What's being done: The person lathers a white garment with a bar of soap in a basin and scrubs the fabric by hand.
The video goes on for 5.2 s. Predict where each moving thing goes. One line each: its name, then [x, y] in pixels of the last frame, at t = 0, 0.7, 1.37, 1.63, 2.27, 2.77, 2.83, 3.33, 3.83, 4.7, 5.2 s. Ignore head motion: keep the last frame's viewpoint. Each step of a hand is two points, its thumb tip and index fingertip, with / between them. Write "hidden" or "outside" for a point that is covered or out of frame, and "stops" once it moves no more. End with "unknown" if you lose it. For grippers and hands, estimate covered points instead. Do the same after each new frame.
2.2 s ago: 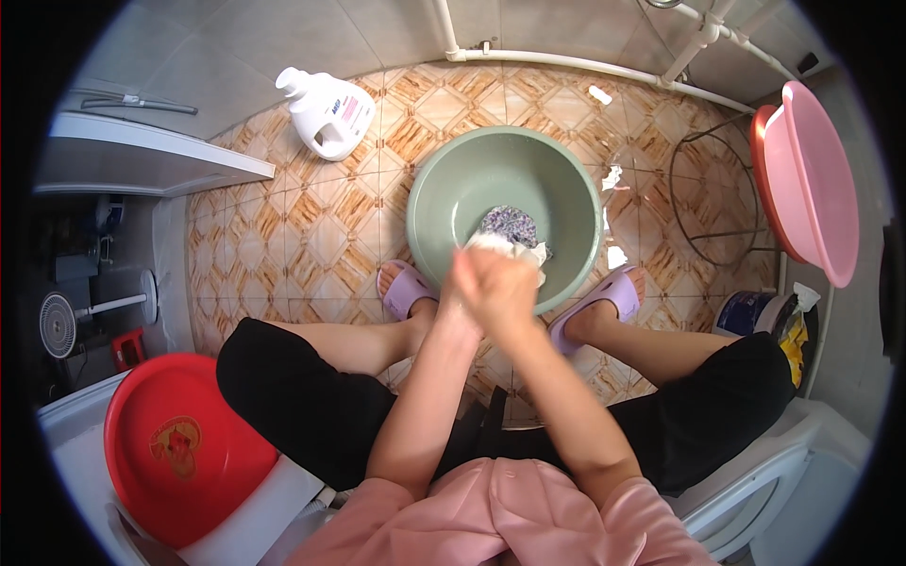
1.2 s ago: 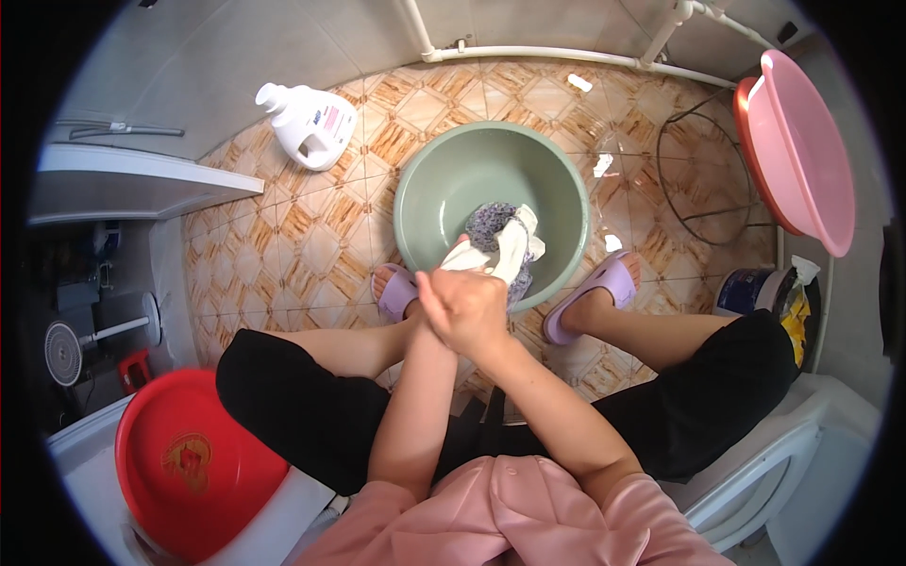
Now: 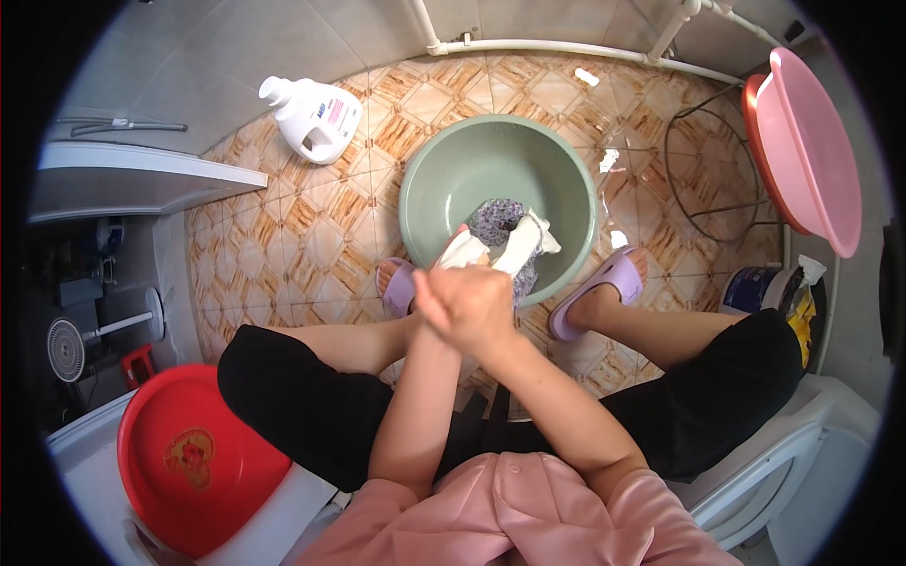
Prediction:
white and purple floral garment: [503, 241] [502, 241] [521, 240] [497, 232] [511, 241] [504, 278] [525, 226] [481, 250] [502, 249] [492, 239] [468, 230]
left hand: [437, 248]/[467, 246] [441, 229]/[473, 233] [443, 255]/[468, 257] [452, 220]/[458, 198] [472, 234]/[501, 225] [485, 236]/[503, 239] [469, 240]/[484, 251] [436, 219]/[460, 208] [453, 230]/[474, 225] [454, 212]/[486, 206] [425, 205]/[444, 203]
right hand: [434, 259]/[453, 277] [426, 271]/[445, 271] [423, 275]/[442, 284] [551, 182]/[552, 219] [425, 270]/[446, 285] [502, 218]/[507, 236] [458, 246]/[469, 262] [512, 223]/[512, 235] [435, 254]/[443, 260] [517, 194]/[505, 213] [456, 238]/[460, 243]

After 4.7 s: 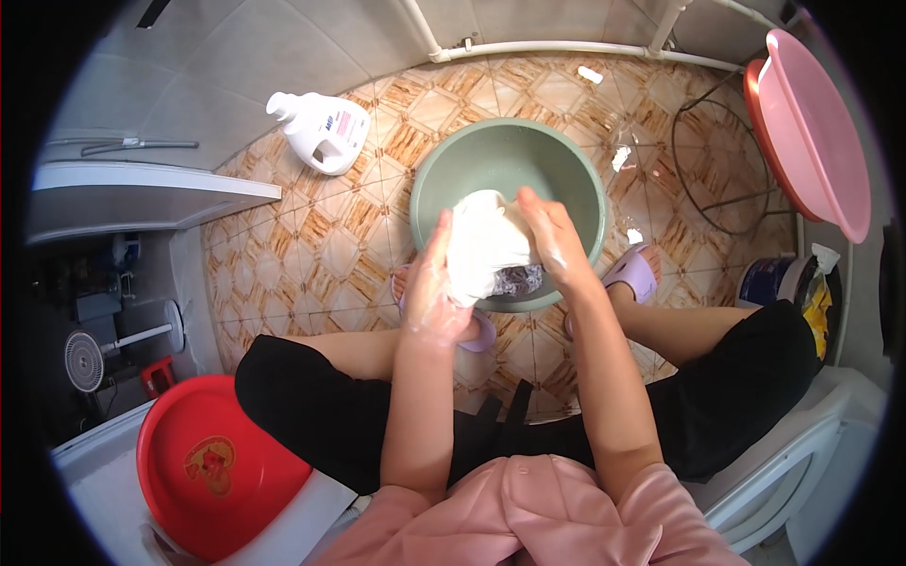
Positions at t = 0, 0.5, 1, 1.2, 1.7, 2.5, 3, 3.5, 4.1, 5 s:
white and purple floral garment: [488, 246] [462, 239] [520, 238] [510, 239] [477, 264] [465, 241] [506, 252] [484, 235] [492, 289] [448, 244]
left hand: [448, 222]/[480, 214] [419, 218]/[438, 213] [438, 266]/[459, 251] [452, 252]/[469, 255] [459, 237]/[481, 243] [406, 223]/[434, 206] [448, 238]/[476, 223] [448, 231]/[452, 205] [468, 237]/[500, 238] [376, 241]/[379, 211]
right hand: [510, 199]/[500, 219] [447, 248]/[453, 253] [442, 261]/[462, 279] [452, 255]/[465, 273] [469, 230]/[487, 251] [502, 204]/[494, 216] [446, 262]/[464, 276] [523, 199]/[512, 183] [474, 221]/[490, 245] [529, 221]/[533, 227]

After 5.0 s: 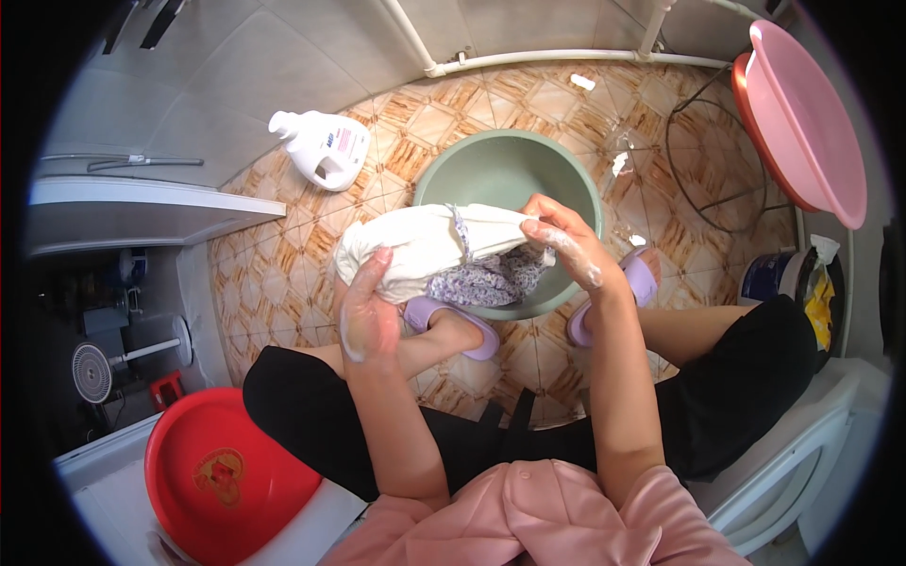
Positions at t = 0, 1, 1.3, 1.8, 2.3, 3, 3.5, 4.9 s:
white and purple floral garment: [446, 252] [471, 256] [538, 257] [485, 284] [490, 291] [493, 261] [493, 273] [500, 270]
left hand: [376, 251]/[379, 222] [376, 240]/[385, 224] [472, 246]/[487, 245] [471, 245]/[489, 248] [480, 255]/[492, 252] [465, 236]/[473, 229] [441, 261]/[456, 262] [447, 245]/[463, 246]
right hand: [524, 226]/[528, 233] [521, 245]/[528, 238] [440, 265]/[471, 264] [471, 245]/[488, 260] [477, 236]/[487, 260] [532, 198]/[521, 220] [400, 322]/[421, 328] [411, 310]/[430, 316]

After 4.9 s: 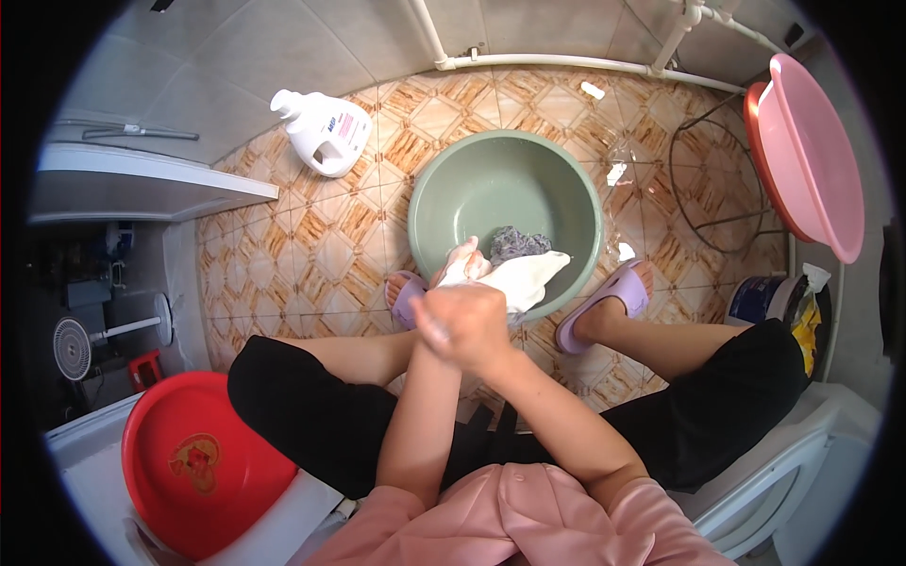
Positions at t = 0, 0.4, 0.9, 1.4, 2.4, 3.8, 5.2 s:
white and purple floral garment: [512, 272] [488, 275] [522, 260] [533, 249] [513, 272] [502, 289] [499, 245]
left hand: [461, 240]/[477, 243] [440, 218]/[444, 241] [466, 246]/[491, 240] [476, 258]/[496, 251] [446, 228]/[458, 260] [497, 264]/[513, 248] [442, 235]/[447, 209]
right hand: [419, 304]/[438, 311] [503, 239]/[497, 268] [442, 275]/[458, 289] [478, 251]/[492, 273] [419, 302]/[427, 302] [508, 230]/[513, 247] [567, 216]/[562, 218]

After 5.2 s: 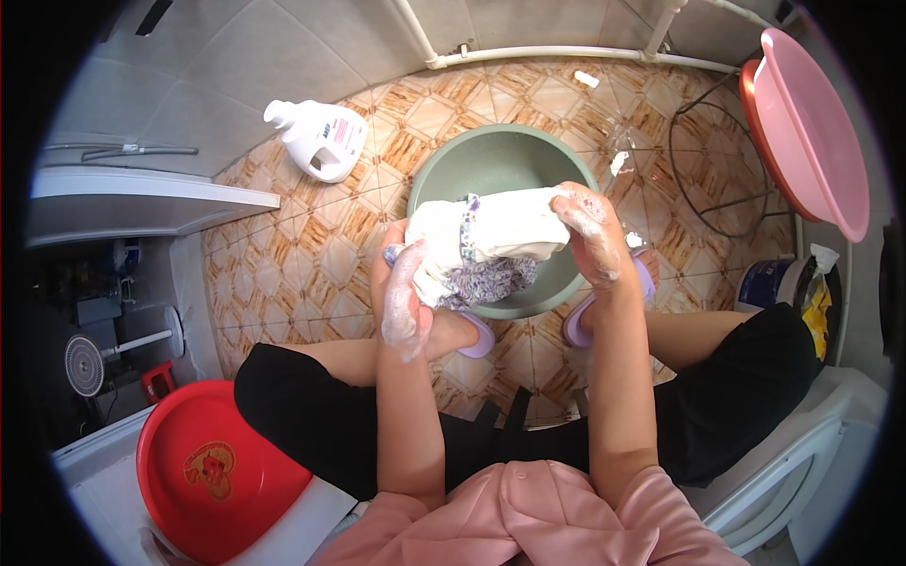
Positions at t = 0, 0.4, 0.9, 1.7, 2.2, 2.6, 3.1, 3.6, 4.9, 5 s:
white and purple floral garment: [481, 245] [516, 248] [523, 239] [504, 251] [503, 280] [498, 251] [520, 237] [506, 254] [501, 254] [483, 287]
left hand: [422, 239]/[427, 213] [442, 246]/[462, 236] [457, 250]/[477, 239] [459, 246]/[474, 253] [473, 242]/[494, 237] [464, 235]/[475, 225] [447, 245]/[471, 244] [452, 249]/[474, 245] [452, 268]/[470, 260] [468, 254]/[482, 247]
right hand: [550, 208]/[545, 211] [426, 286]/[423, 283] [453, 249]/[458, 257] [448, 273]/[449, 277] [500, 216]/[505, 235] [530, 208]/[525, 199] [451, 245]/[468, 244] [432, 281]/[441, 279] [464, 269]/[462, 262] [475, 257]/[475, 252]

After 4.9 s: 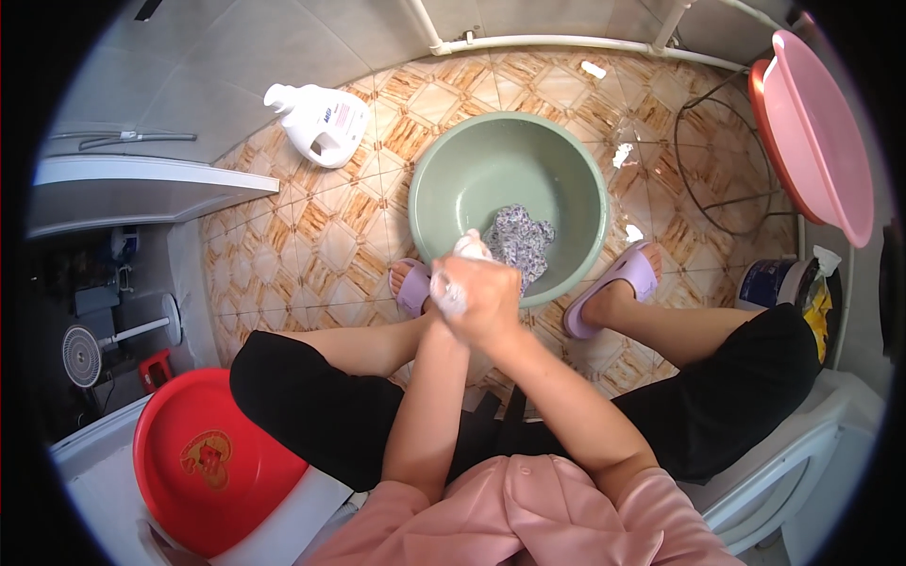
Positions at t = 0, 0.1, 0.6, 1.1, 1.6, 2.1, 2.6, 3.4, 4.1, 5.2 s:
white and purple floral garment: [515, 242] [494, 275] [526, 237] [510, 251] [493, 285] [537, 238] [517, 253] [513, 243] [503, 290] [498, 260]
left hand: [464, 253]/[483, 246] [480, 240]/[495, 234] [461, 251]/[477, 250] [465, 224]/[488, 218] [478, 234]/[494, 241] [473, 239]/[488, 244] [484, 225]/[504, 223] [474, 239]/[489, 220] [479, 243]/[504, 232] [466, 223]/[494, 216]
right hand: [477, 255]/[475, 248] [488, 243]/[488, 238] [472, 250]/[479, 251] [537, 190]/[530, 192] [489, 241]/[484, 232] [460, 262]/[463, 263] [550, 176]/[531, 197] [549, 184]/[540, 185] [466, 224]/[476, 242] [533, 191]/[523, 219]

